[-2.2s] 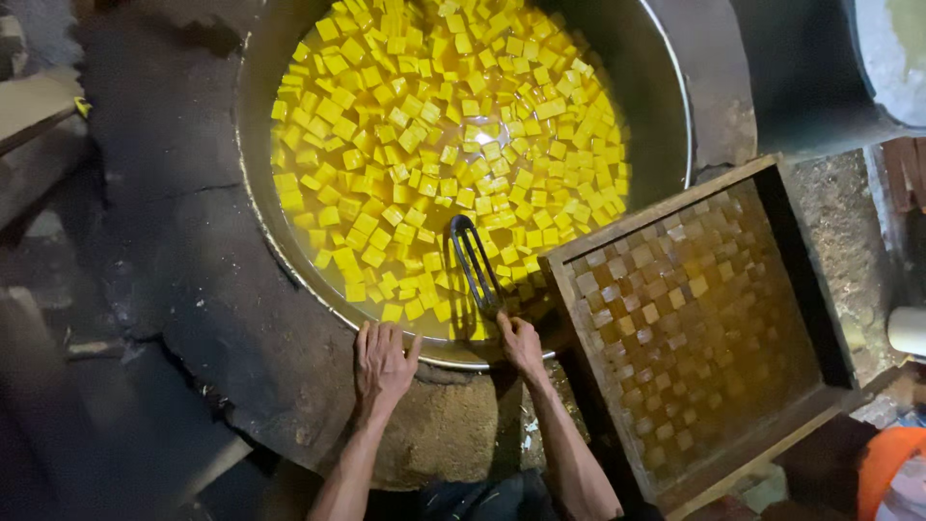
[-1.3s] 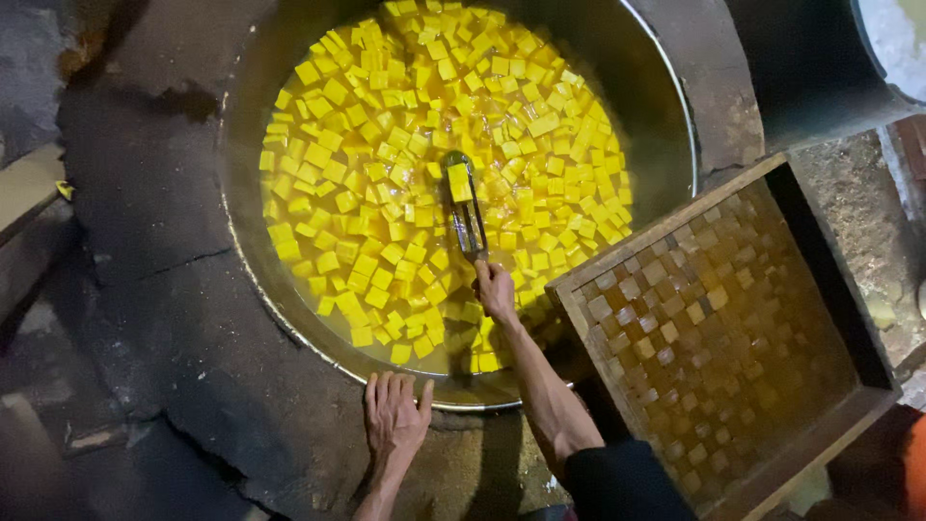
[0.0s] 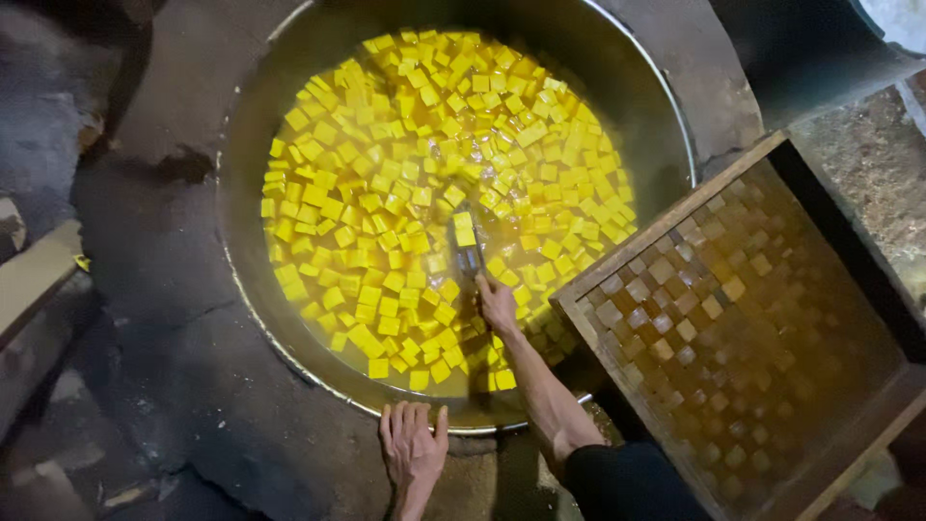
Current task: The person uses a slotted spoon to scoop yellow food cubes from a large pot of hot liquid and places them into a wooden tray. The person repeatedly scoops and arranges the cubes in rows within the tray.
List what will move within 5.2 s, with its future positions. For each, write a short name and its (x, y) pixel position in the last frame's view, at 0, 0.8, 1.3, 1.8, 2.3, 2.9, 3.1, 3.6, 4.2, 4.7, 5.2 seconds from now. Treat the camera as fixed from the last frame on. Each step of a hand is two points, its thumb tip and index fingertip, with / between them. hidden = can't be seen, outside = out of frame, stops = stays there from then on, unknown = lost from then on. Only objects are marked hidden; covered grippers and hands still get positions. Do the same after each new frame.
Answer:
dark slotted spoon: (467, 243) (500, 281) (500, 266) (481, 208) (632, 287) (643, 343) (633, 367) (655, 382) (683, 404) (636, 368) (499, 302)
bunch of yellow cubes: (464, 230) (499, 276) (498, 261) (478, 181) (618, 250) (590, 324) (588, 335) (600, 353) stops
left hand: (443, 411)/(425, 407) (443, 414)/(424, 409) (440, 413)/(422, 408) (436, 413)/(418, 411) (433, 410)/(417, 402) (491, 421)/(486, 410) (529, 403)/(523, 394) (603, 312)/(607, 302) (599, 317)/(594, 314) (577, 338)/(586, 317) (442, 418)/(423, 398)
right hand: (475, 271)/(470, 287) (505, 306)/(513, 332) (503, 289)/(509, 307) (489, 267)/(482, 279) (655, 366)/(646, 379) (669, 417)/(682, 417) (671, 437)/(680, 424) (691, 458)/(703, 445) (706, 485)/(719, 472) (665, 437)/(675, 421) (536, 370)/(533, 371)

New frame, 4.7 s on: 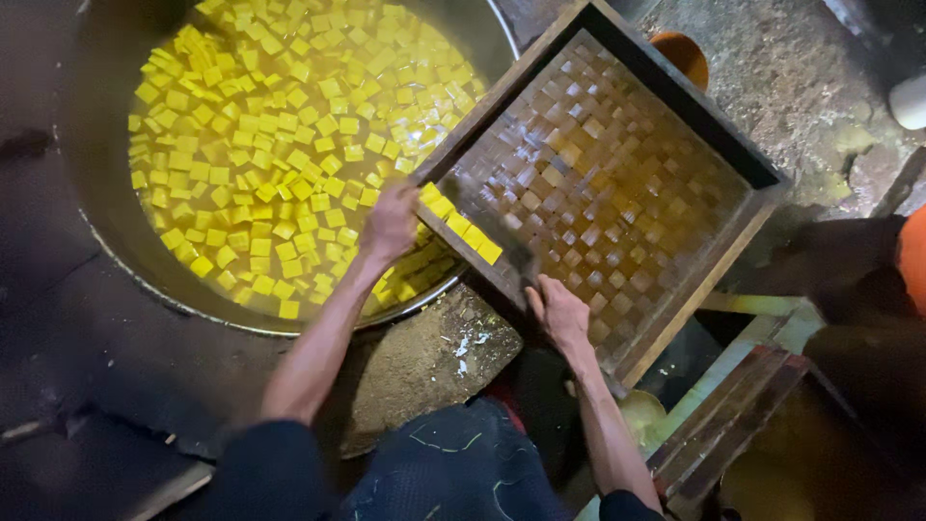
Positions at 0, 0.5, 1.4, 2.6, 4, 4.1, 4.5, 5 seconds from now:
dark slotted spoon: (496, 236) (350, 200) (329, 157) (293, 143) (634, 304) (647, 305) (502, 230) (359, 236)
bunch of yellow cubes: hidden hidden (326, 127) (285, 130) (525, 294) stops
left hand: (415, 210)/(421, 190) (321, 315)/(302, 302) (334, 325)/(320, 320) (335, 324)/(320, 320) (547, 317)/(553, 297) (570, 334)/(572, 313) (423, 293)/(420, 273) (343, 309)/(320, 297)
right hand: (532, 290)/(542, 276) (398, 254)/(403, 260) (330, 180)/(337, 203) (321, 175)/(332, 198) (630, 379)/(641, 375) (636, 380)/(642, 377) (518, 305)/(513, 311) (375, 264)/(384, 282)

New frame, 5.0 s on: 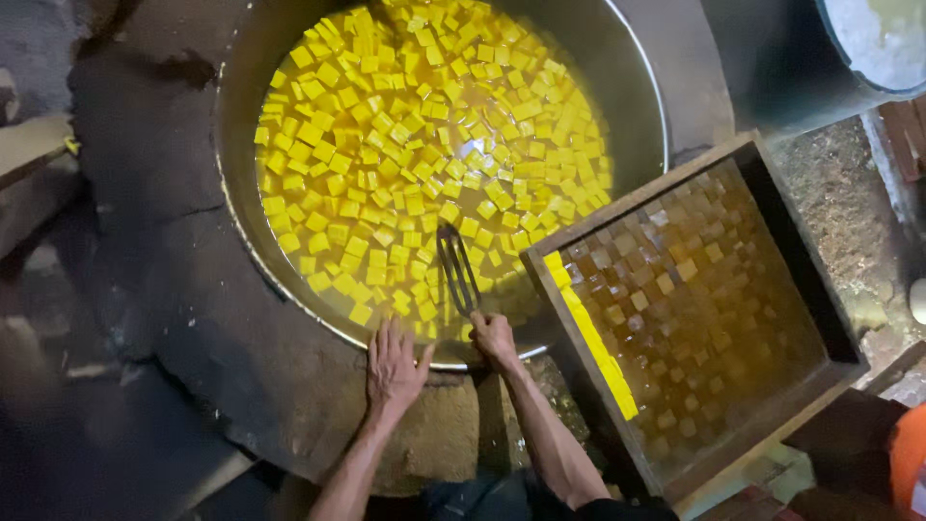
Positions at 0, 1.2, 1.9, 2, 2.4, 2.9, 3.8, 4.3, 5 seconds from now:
dark slotted spoon: (462, 275) (678, 458) (745, 493) (741, 503) (716, 472) (487, 267) (474, 246) (486, 194) (433, 205)
bunch of yellow cubes: hidden (672, 422) (653, 472) (651, 465) (642, 438) stops
bunch of yellow cubes: hidden hidden hidden hidden hidden hidden hidden (493, 157) (436, 185)
left hand: (431, 345)/(408, 323) (435, 370)/(430, 360) (663, 488)/(676, 465) (656, 485)/(662, 467) (622, 442)/(640, 424) (432, 354)/(409, 329) (430, 360)/(412, 347) stops
right hand: (469, 307)/(469, 327) outside outside outside outside (509, 324)/(500, 338) (475, 268)/(472, 288) (481, 240)/(472, 252) (428, 224)/(420, 242)

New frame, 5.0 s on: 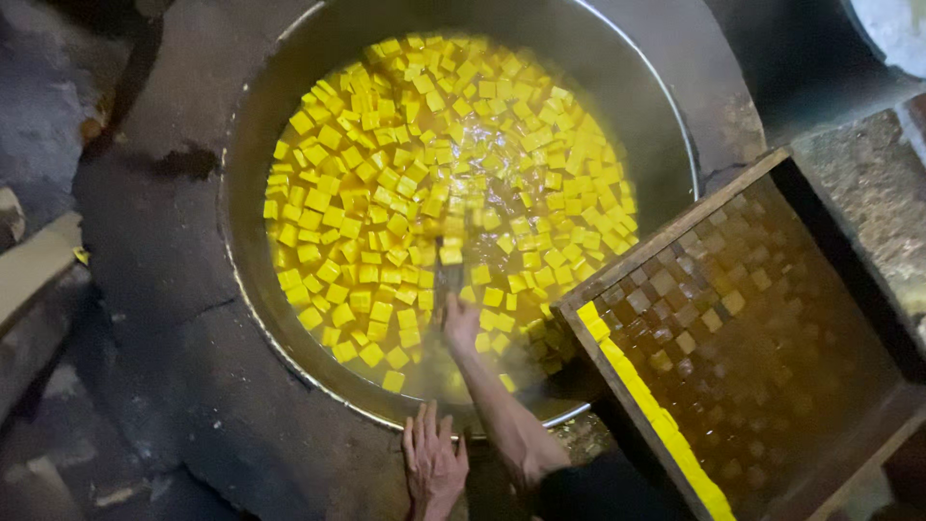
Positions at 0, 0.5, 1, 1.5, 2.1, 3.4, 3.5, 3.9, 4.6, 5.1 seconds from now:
dark slotted spoon: (450, 260) (564, 232) (652, 358) (719, 393) (592, 315) (486, 207) (485, 198) (485, 270) (476, 211) (671, 362)
bunch of yellow cubes: (451, 242) (569, 213) (650, 337) (633, 352) (628, 335) stops
bunch of yellow cubes: hidden hidden hidden hidden hidden (482, 178) (482, 168) (479, 257) (473, 187) (655, 329)
left hand: (463, 434)/(445, 415) (460, 428)/(436, 411) (458, 430)/(438, 413) (635, 389)/(636, 360) (491, 370)/(475, 355) (452, 411)/(424, 386) (452, 412)/(427, 389) (448, 413)/(423, 391) (444, 410)/(419, 391) (436, 412)/(426, 400)
right hand: (447, 282)/(440, 300) (576, 320)/(562, 328) (680, 426)/(684, 424) (720, 470)/(728, 466) (614, 404)/(603, 398) (487, 228)/(491, 245) (486, 222)/(491, 236) (501, 322)/(499, 338) (482, 266)/(475, 278) (710, 447)/(704, 437)

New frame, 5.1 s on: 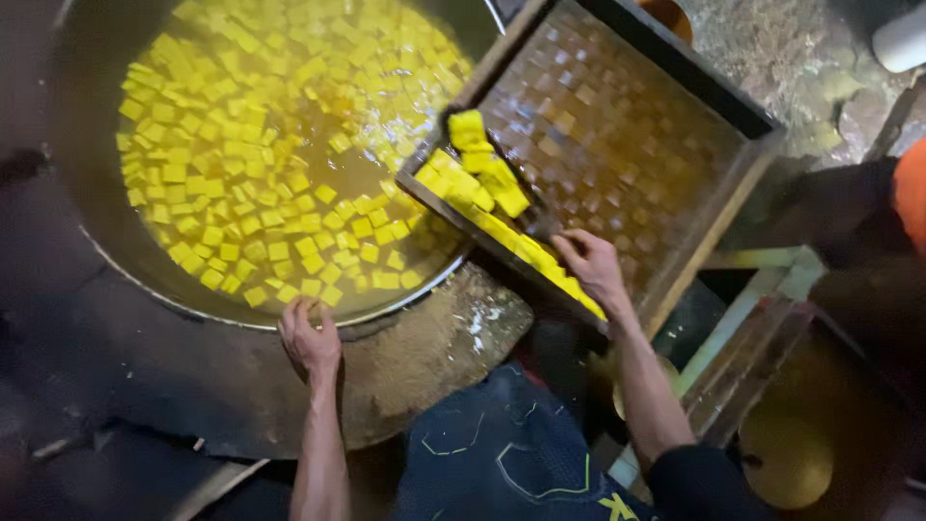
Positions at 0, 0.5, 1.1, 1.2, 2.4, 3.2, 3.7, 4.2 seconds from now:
dark slotted spoon: (506, 185) (551, 226) (611, 281) (621, 269) (336, 195) (362, 203) (300, 188) (377, 169)
bunch of yellow cubes: (486, 162) (528, 225) (526, 227) (530, 230) stops
bunch of yellow cubes: hidden hidden hidden hidden (322, 172) (357, 198) (284, 171) (364, 155)
left hand: (325, 304)/(314, 297) (431, 261)/(425, 251) (508, 209)/(508, 190) (501, 222)/(500, 198) (358, 301)/(337, 298) (357, 303)/(340, 300) (356, 305)/(339, 304) (355, 305)/(333, 306)
right hand: (558, 243)/(558, 240) (592, 276)/(603, 266) (653, 340)/(663, 330) (657, 326)/(668, 316) (342, 214)/(352, 234) (394, 235)/(406, 249) (319, 217)/(332, 235) (448, 238)/(448, 239)

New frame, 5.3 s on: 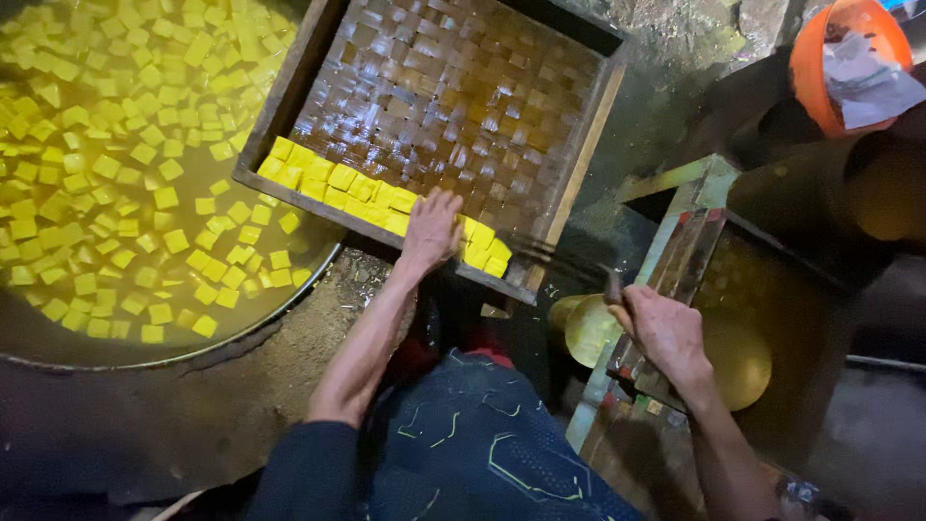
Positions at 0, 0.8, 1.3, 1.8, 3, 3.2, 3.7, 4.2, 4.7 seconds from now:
dark slotted spoon: (564, 262) (250, 215) (201, 175) (182, 209) (290, 116) (377, 140) (385, 148) (488, 238) (325, 166)
bunch of yellow cubes: hidden hidden (183, 173) (167, 191) (283, 106) (358, 124) (333, 162) stops
left hand: (461, 226)/(458, 205) (233, 296)/(205, 300) (254, 307)/(232, 306) (246, 307)/(226, 309) (252, 317)/(229, 320) (246, 315)/(226, 318) (321, 211)/(306, 190) (351, 168)/(336, 133) (221, 288)/(197, 273)
right hand: (615, 311)/(635, 307) (266, 228)/(298, 236) (228, 186)/(254, 178) (229, 232)/(245, 242) (366, 176)/(375, 173) (425, 178)/(441, 173) (429, 204)/(440, 197) (486, 305)/(499, 306) (370, 243)/(377, 239)

